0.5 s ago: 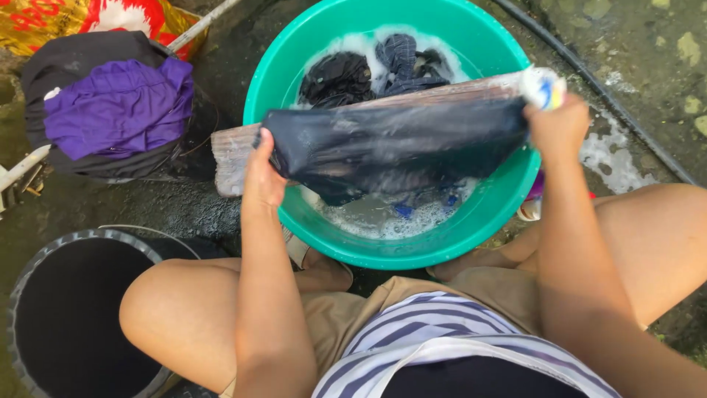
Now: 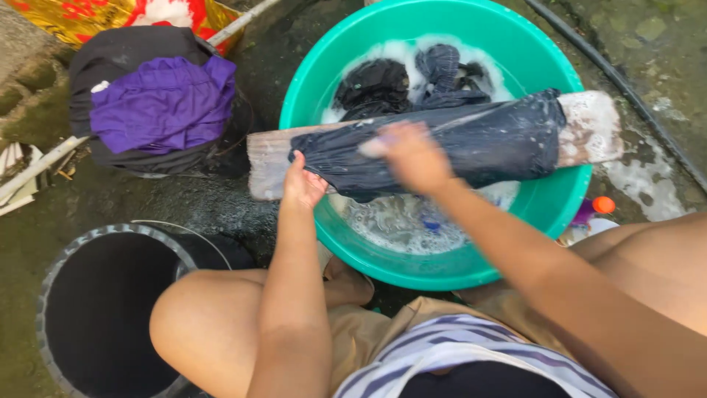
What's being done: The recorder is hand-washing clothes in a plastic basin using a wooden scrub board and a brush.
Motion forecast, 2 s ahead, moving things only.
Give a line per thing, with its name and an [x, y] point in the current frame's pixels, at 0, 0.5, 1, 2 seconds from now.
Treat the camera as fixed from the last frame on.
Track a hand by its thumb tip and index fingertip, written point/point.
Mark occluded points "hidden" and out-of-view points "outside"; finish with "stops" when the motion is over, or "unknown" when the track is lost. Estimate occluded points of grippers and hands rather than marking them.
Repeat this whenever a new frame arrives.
white and blue scrub brush: [381, 144] [297, 131] [286, 138] [528, 146]
wet dark gray garment: [436, 146] [441, 144] [431, 142] [422, 150]
left hand: [295, 151]/[314, 147] [297, 156]/[316, 149] [287, 156]/[309, 147] [292, 136]/[316, 147]
right hand: [397, 156]/[389, 141] [304, 142]/[294, 128] [304, 143]/[295, 130] [525, 154]/[542, 143]

